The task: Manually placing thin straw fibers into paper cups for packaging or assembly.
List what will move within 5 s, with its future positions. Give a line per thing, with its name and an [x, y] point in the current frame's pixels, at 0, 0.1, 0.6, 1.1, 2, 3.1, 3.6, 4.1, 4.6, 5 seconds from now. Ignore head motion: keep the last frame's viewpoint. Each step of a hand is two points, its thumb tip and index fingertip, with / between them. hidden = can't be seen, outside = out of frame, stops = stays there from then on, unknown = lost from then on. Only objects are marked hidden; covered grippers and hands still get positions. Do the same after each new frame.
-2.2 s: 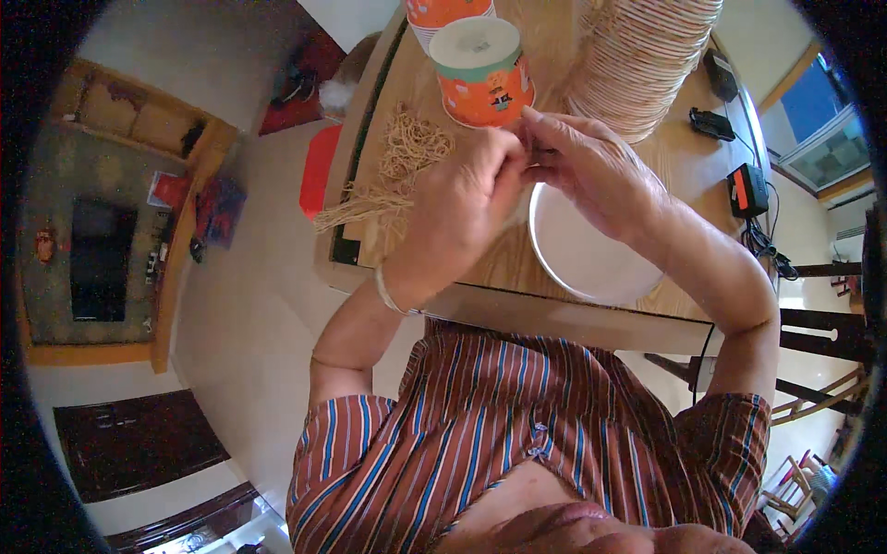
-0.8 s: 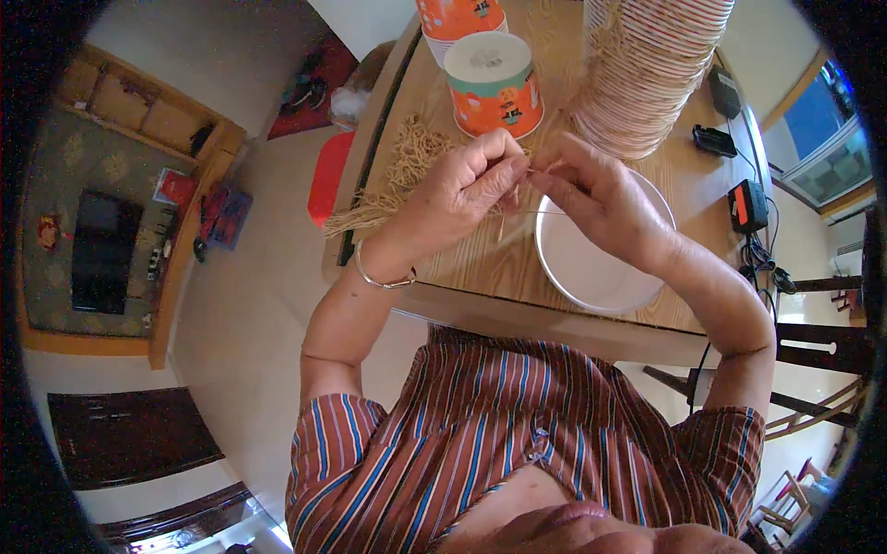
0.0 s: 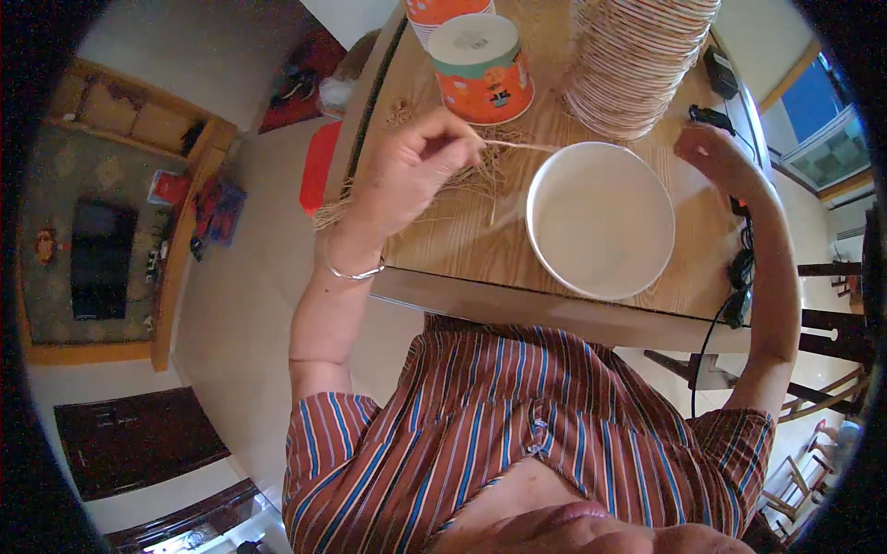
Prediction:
orange paper cup with white interior: [600, 220] [596, 218] [600, 220] [600, 220] [533, 179] stops
thin tan twine strand: [520, 144] [512, 152] [528, 150] [547, 103] [559, 170] [516, 153] [504, 155] [492, 178] [484, 211] [475, 226]
left hand: [471, 146]/[473, 149] [488, 154]/[488, 155] [516, 153]/[511, 153] [535, 103]/[533, 103] [543, 173]/[541, 165] [507, 146]/[508, 170] [489, 160]/[491, 155] [475, 180]/[477, 172] [419, 202]/[420, 188] [440, 233]/[442, 213]
right hand: [678, 142]/[681, 145] [653, 128]/[648, 120] [563, 177]/[555, 144] [555, 138]/[536, 109] [559, 185]/[547, 134] [528, 163]/[531, 165] [520, 157]/[527, 151] [508, 177]/[507, 185] [497, 212]/[507, 205] [502, 227]/[494, 221]

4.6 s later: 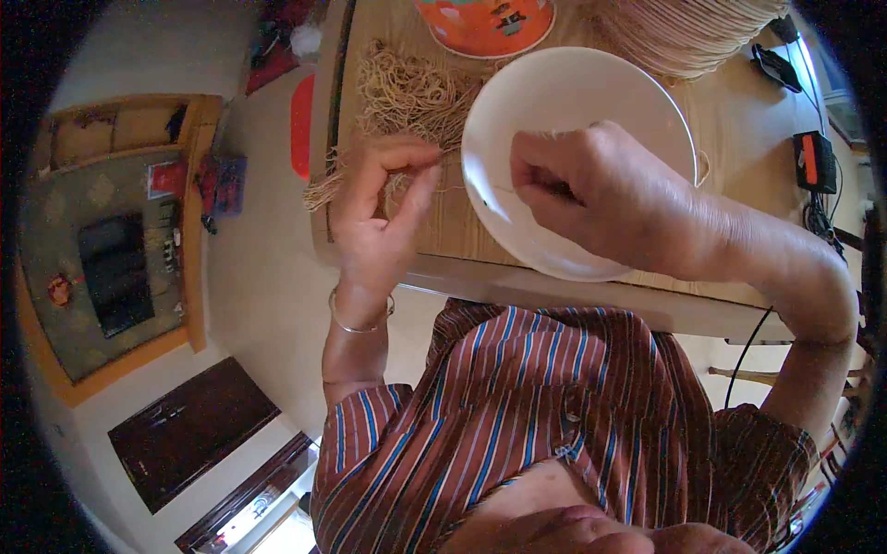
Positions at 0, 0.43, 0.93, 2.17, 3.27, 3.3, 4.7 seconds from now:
orange paper cup with white interior: [579, 161] [580, 161] [581, 160] [582, 158] [594, 160] [596, 161] [617, 186]
thin tan twine strand: [513, 187] [502, 199] [499, 202] [492, 198] [556, 187] [557, 188] [553, 195]
left hand: [427, 172]/[425, 156] [459, 205]/[458, 181] [465, 209]/[463, 185] [473, 210]/[472, 196] [505, 214]/[500, 187] [506, 214]/[503, 187] [540, 195]/[534, 186]
right hand: [531, 189]/[544, 179] [538, 203]/[526, 191] [537, 203]/[515, 189] [506, 198]/[507, 194] [537, 184]/[538, 188] [536, 184]/[537, 188] [574, 196]/[574, 186]

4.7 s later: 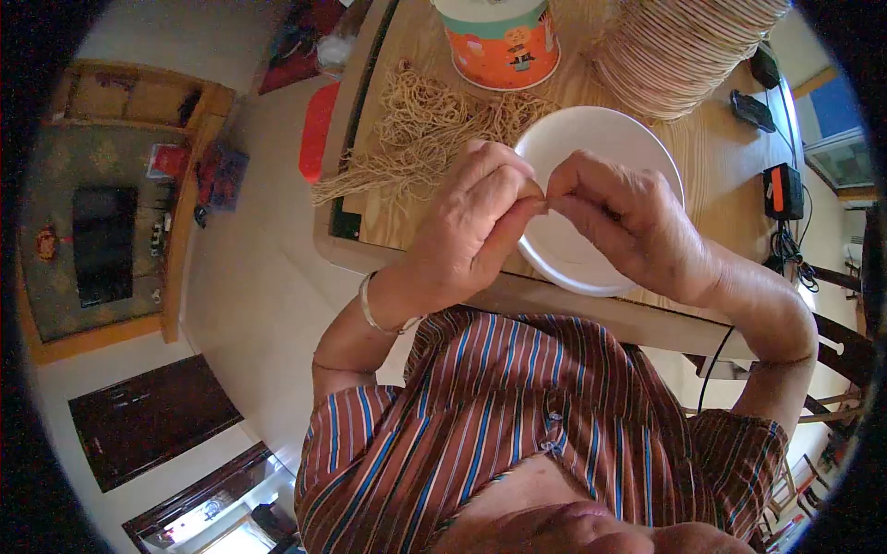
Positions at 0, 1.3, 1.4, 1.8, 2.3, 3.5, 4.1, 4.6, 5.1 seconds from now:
orange paper cup with white interior: [599, 201] [596, 207] [596, 207] [595, 207] [595, 207] [594, 202] [586, 203] [592, 191] [602, 179]
thin tan twine strand: [546, 206] [526, 211] [523, 212] [521, 213] [520, 212] [529, 199] [512, 179] [533, 161] [558, 153]
left hand: [535, 206]/[530, 197] [483, 219]/[484, 197] [487, 223]/[487, 201] [492, 227]/[492, 206] [491, 225]/[492, 206] [476, 212]/[478, 205] [494, 171]/[499, 160] [527, 144]/[537, 140] [553, 147]/[554, 144]
right hand: [563, 208]/[564, 200] [541, 217]/[535, 214] [538, 217]/[536, 215] [537, 216]/[536, 214] [530, 215]/[531, 215] [528, 214]/[528, 206] [521, 214]/[522, 227] [548, 227]/[521, 181] [555, 206]/[535, 177]

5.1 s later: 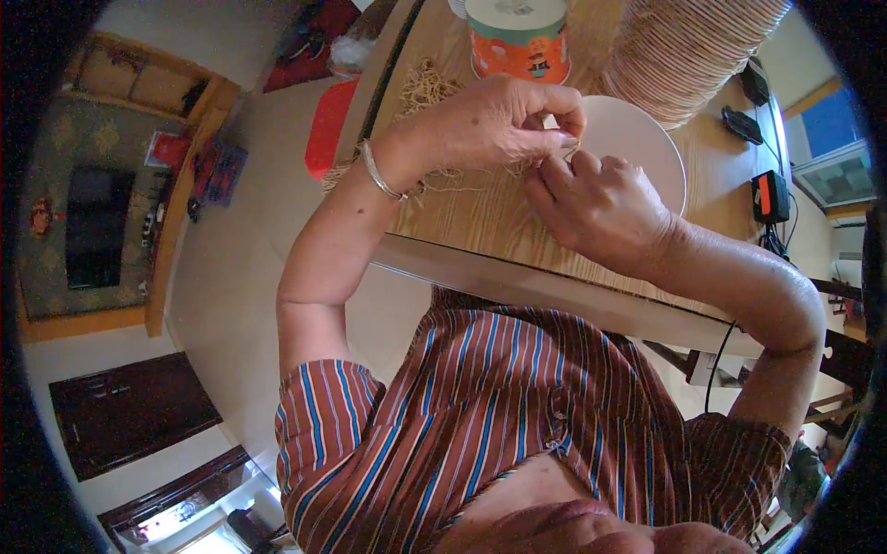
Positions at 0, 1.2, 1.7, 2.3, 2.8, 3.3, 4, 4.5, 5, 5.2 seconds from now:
thin tan twine strand: [570, 152] [573, 208] [545, 181] [551, 179] [552, 176] [555, 177] [555, 174] [554, 182] stops
left hand: [566, 146]/[566, 143] [552, 234]/[575, 224] [541, 191]/[535, 182] [542, 181]/[537, 175] [544, 182]/[544, 172] [545, 181]/[542, 174] [536, 178]/[541, 174] [539, 180]/[541, 177] [548, 186]/[546, 176] [550, 186]/[548, 175]
right hand: [564, 203]/[546, 174] [559, 172]/[565, 196] [555, 181]/[558, 191] [554, 186]/[558, 178] [558, 181]/[562, 173] [563, 182]/[565, 176] [565, 175]/[563, 159] [568, 180]/[568, 174] [563, 184]/[563, 191] [564, 187]/[563, 194]

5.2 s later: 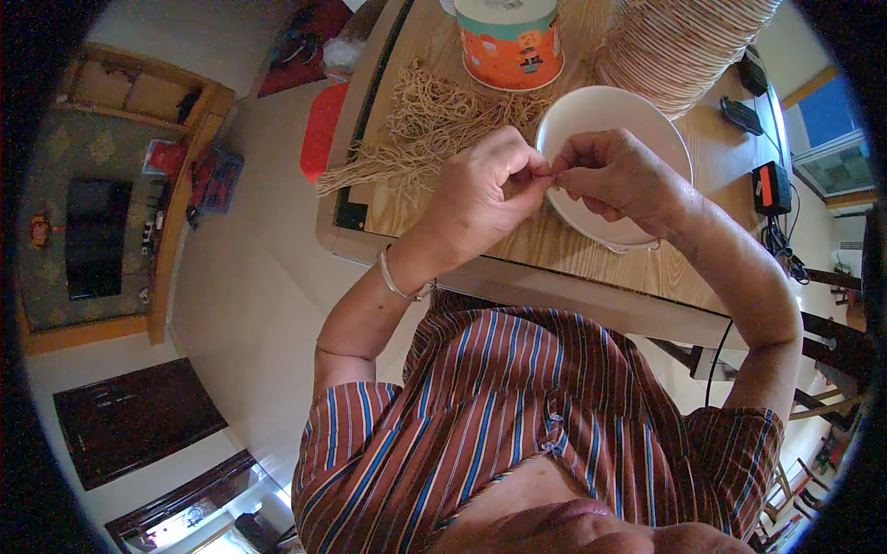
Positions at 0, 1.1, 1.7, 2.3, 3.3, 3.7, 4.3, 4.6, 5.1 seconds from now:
thin tan twine strand: [553, 176] [547, 177] [552, 178] [555, 181] [552, 174] [555, 170] [560, 188] stops
left hand: [545, 180]/[542, 169] [538, 173]/[539, 172] [542, 175]/[539, 171] [546, 189]/[543, 179] [547, 182]/[547, 179] [550, 182]/[548, 180] [545, 192]/[538, 183] [537, 198]/[534, 185] [537, 215]/[534, 199]
right hand: [559, 181]/[559, 188] [563, 181]/[565, 173] [563, 178]/[566, 173] [564, 179]/[568, 185] [563, 180]/[562, 170] [565, 169]/[573, 168] [570, 188]/[574, 185] [575, 196]/[583, 190] [562, 173]/[570, 182]

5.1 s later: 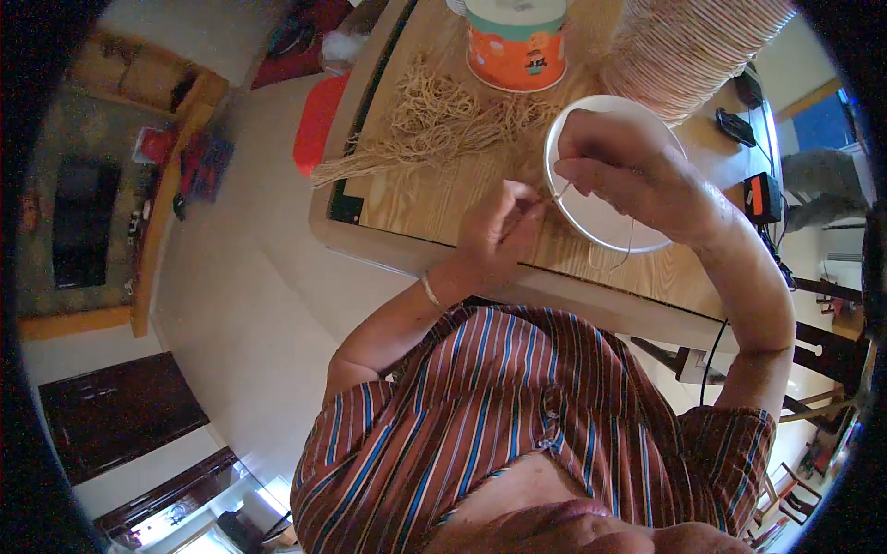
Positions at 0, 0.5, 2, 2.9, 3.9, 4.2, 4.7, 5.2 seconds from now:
orange paper cup with white interior: [614, 175] [618, 174] [586, 149] [652, 201] stops
thin tan twine strand: [561, 193] [562, 194] [652, 185] [644, 131] [624, 150] [619, 144] stops
left hand: [536, 213]/[535, 198] [553, 203]/[555, 189] [570, 240]/[587, 229] [625, 133]/[620, 57] [600, 140]/[609, 114] [598, 141]/[612, 112] [541, 87]/[535, 73] [605, 122]/[592, 162]
right hand: [569, 172]/[576, 181] [574, 185]/[577, 176] [719, 144]/[720, 137] [694, 92]/[666, 96] [623, 162]/[623, 106] [617, 154]/[623, 134] [636, 153]/[635, 163] [640, 152]/[637, 162]

